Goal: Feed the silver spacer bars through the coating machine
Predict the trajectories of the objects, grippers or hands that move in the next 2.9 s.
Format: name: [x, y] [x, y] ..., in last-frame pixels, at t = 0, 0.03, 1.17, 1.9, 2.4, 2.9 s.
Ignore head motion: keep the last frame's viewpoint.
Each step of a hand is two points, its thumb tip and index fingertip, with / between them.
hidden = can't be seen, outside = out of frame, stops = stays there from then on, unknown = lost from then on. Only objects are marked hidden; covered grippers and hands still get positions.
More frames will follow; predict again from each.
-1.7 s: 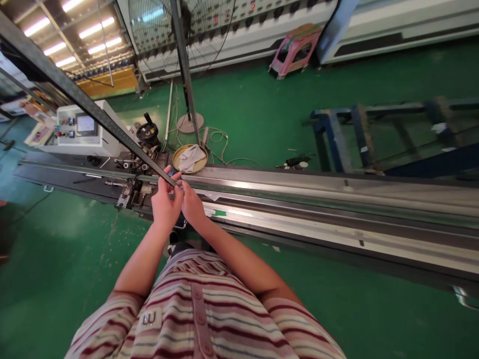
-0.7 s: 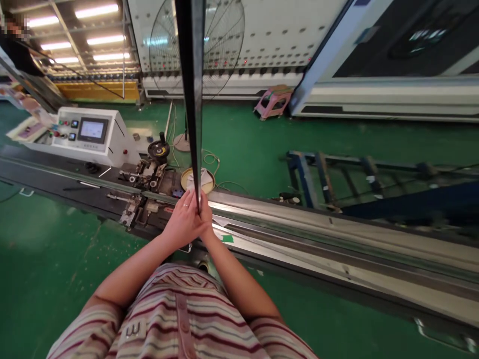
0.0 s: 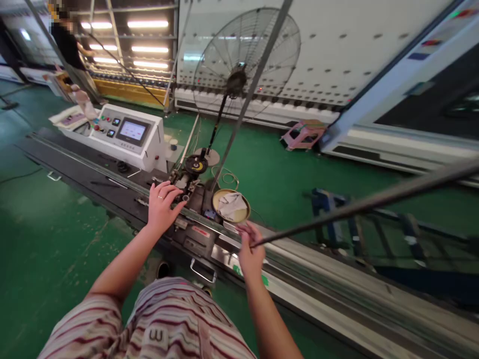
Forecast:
silver rectangular spacer bar frame: [352, 207] [345, 220] outside [300, 152] [300, 190] [285, 151]
left hand: [183, 201]/[182, 193] [174, 196]/[173, 188] [168, 159]/[164, 146] [316, 269]/[320, 238] [319, 270]/[313, 237] [346, 246]/[348, 208]
right hand: [245, 233]/[247, 224] [244, 234]/[247, 224] [254, 224]/[250, 218] [328, 296]/[327, 288] [403, 356]/[400, 352] [453, 344]/[451, 341]

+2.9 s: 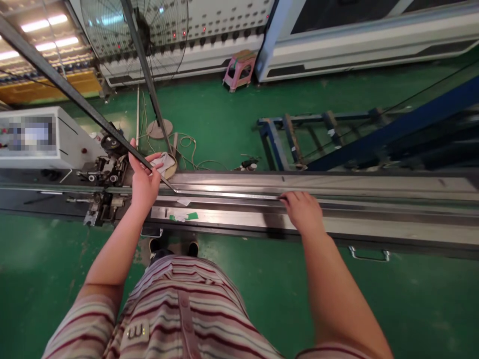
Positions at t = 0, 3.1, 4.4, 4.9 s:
silver rectangular spacer bar frame: [94, 115] hidden [153, 158] [260, 181]
left hand: [157, 170]/[132, 143] outside/[4, 224] [73, 183]/[59, 178] [137, 177]/[117, 165]

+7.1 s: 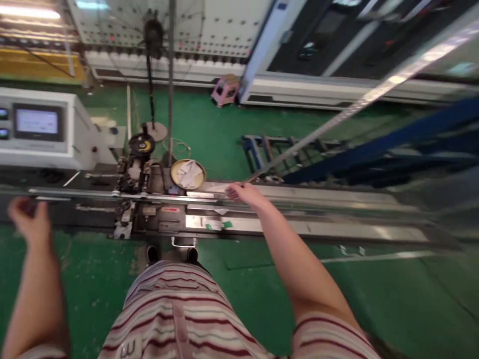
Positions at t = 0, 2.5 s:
silver rectangular spacer bar frame: [329, 125] [101, 119]
left hand: [52, 203]/[35, 194] [192, 190]/[165, 176]

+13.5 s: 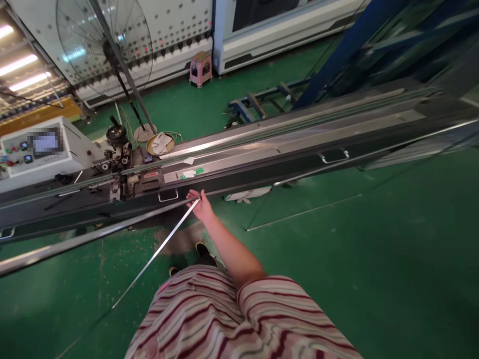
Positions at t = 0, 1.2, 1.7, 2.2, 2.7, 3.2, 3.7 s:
silver rectangular spacer bar frame: [127, 223] hidden outside outside outside outside outside
small white paper label: [189, 161] outside outside outside outside outside outside
right hand: [203, 190]/[191, 195] outside/[50, 350] outside outside outside outside outside

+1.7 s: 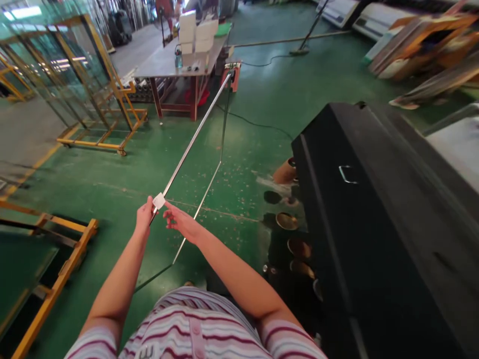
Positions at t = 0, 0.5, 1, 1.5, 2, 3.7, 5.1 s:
silver rectangular spacer bar frame: [193, 142] [242, 64] [249, 50] [294, 38] outside outside outside
small white paper label: [159, 201] [215, 114] [224, 82] [267, 55] outside outside outside
left hand: [153, 197]/[157, 207] [210, 117]/[205, 128] [220, 81]/[218, 92] [252, 67]/[246, 75] [322, 21]/[314, 34] outside outside
right hand: [169, 207]/[161, 202] [220, 120]/[211, 122] [233, 76]/[235, 77] [274, 48]/[276, 48] outside unknown

